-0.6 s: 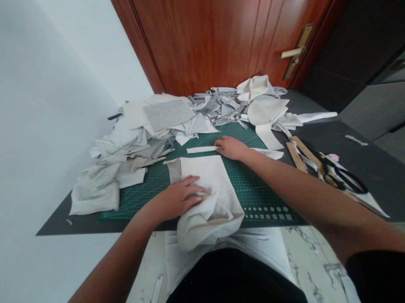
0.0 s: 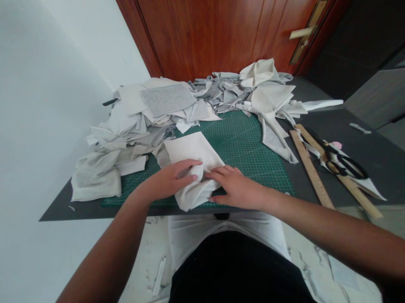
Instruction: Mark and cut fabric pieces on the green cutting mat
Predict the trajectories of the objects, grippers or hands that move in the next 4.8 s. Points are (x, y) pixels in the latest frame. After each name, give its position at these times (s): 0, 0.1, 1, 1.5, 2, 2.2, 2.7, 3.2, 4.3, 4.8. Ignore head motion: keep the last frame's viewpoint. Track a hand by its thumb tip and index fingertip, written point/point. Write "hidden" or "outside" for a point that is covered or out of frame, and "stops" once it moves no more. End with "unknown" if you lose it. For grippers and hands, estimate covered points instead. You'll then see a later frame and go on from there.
off-white fabric piece: (193, 167) (193, 168) (185, 166) (201, 129) (187, 150) (202, 156) outside (216, 216) (198, 177) (205, 185)
left hand: (195, 178)/(200, 165) (198, 195)/(205, 172) (161, 130)/(171, 123) (90, 66)/(93, 79) (118, 67)/(100, 49) (138, 94)/(136, 72) unknown
right hand: (212, 198)/(205, 177) (215, 192)/(207, 182) (229, 157)/(216, 154) (238, 88)/(240, 96) (190, 72)/(177, 76) (198, 92)/(193, 87) unknown

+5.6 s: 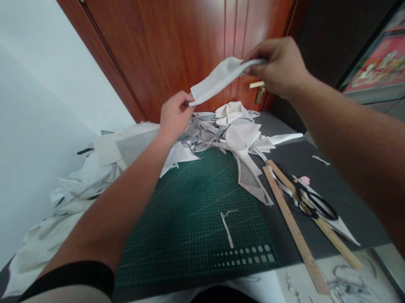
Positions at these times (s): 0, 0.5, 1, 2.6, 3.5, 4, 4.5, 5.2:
off-white fabric piece: (218, 80) (220, 141) (224, 145) stops
white and cream patchwork fabric: (134, 146) (138, 148) (143, 150) outside (176, 280) outside (178, 257) outside
left hand: (193, 107)/(195, 103) (170, 161)/(172, 149) (139, 168)/(138, 158) (108, 204)/(87, 186) (119, 250)/(119, 229) (94, 257)/(121, 232) (124, 211)/(129, 200) outside/(163, 229)
right hand: (245, 68)/(243, 65) (234, 149)/(235, 148) (186, 166)/(187, 164) (105, 257)/(79, 194) (251, 163)/(248, 173) (256, 180)/(255, 187) (231, 183)/(234, 186) (146, 278)/(161, 255)

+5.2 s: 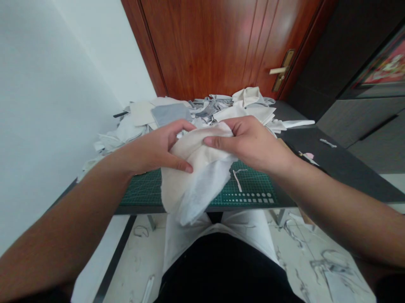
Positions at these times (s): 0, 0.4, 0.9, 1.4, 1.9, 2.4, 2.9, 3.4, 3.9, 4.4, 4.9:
white and cream patchwork fabric: (195, 175) (191, 195) (227, 160) (206, 176) (206, 183) (207, 184) (209, 181) (211, 183) (205, 182) (200, 179) (201, 176)
small thin white fabric scrap: (238, 181) (238, 181) (238, 181) (238, 181) (238, 181) (238, 181) (238, 181) (238, 181) (257, 161) (253, 162) (251, 163)
left hand: (199, 172)/(200, 143) (199, 165)/(194, 161) (191, 179)/(191, 173) (165, 158)/(159, 148) (202, 183)/(202, 170) (190, 180)/(192, 167) (189, 177)/(191, 165) (214, 177)/(214, 164) (215, 180)/(217, 167) (213, 177)/(213, 164) (219, 176)/(220, 163)
right hand: (202, 142)/(204, 146) (206, 183)/(199, 155) (231, 135)/(230, 134) unknown

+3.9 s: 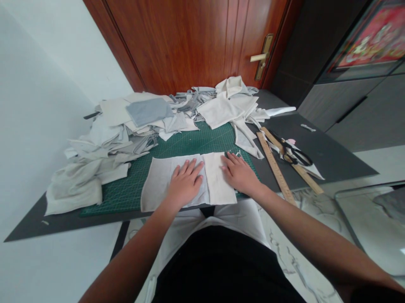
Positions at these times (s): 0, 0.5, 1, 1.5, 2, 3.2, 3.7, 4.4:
brown wooden ruler: (275, 166) (275, 166) (275, 166) (270, 157) (278, 162) (187, 179) (183, 172) (174, 163)
left hand: (201, 176)/(203, 163) (199, 173)/(198, 160) (205, 172)/(205, 159) (204, 172)/(205, 159) (205, 172)/(205, 159) (188, 164)/(185, 155) (184, 162)/(188, 157) (209, 192)/(211, 176)
right hand: (223, 167)/(222, 157) (228, 161)/(226, 151) (243, 174)/(243, 161) (271, 173)/(273, 165) (276, 172)/(276, 172) (204, 191)/(201, 175) (205, 189)/(204, 177) (296, 169)/(298, 163)

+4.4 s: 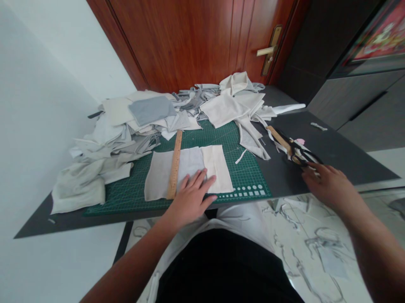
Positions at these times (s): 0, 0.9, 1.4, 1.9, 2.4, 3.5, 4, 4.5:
brown wooden ruler: (175, 164) (179, 162) (177, 162) (204, 164) (201, 165) (197, 165) stops
left hand: (211, 195)/(213, 177) (191, 169)/(189, 160) (182, 165)/(183, 159) (208, 167)/(204, 159) (203, 164)/(206, 157) (199, 170)/(201, 159) stops
right hand: (305, 171)/(306, 164) (284, 162)/(286, 157) (239, 159)/(237, 151) (254, 153)/(256, 144) (262, 147)/(261, 144) (292, 149)/(289, 145) (275, 149)/(271, 145) (241, 135)/(244, 128)

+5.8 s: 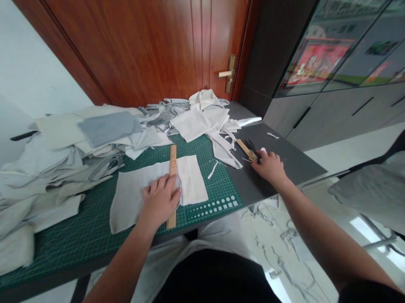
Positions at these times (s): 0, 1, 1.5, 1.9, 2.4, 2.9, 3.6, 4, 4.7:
black scissors: (254, 152) (232, 160) (232, 160) (228, 157) (230, 152) (243, 155) stops
brown wooden ruler: (173, 183) (173, 183) (173, 186) (173, 185) (166, 189) stops
pale wooden ruler: (249, 153) (270, 179) (265, 163) stops
right hand: (254, 162)/(259, 152) (241, 146)/(248, 138) (248, 144)/(252, 137) (227, 166)/(228, 153) (225, 160)/(225, 148) (191, 180)/(191, 165) (223, 154)/(229, 143) (224, 154)/(231, 141) (213, 177)/(213, 162)

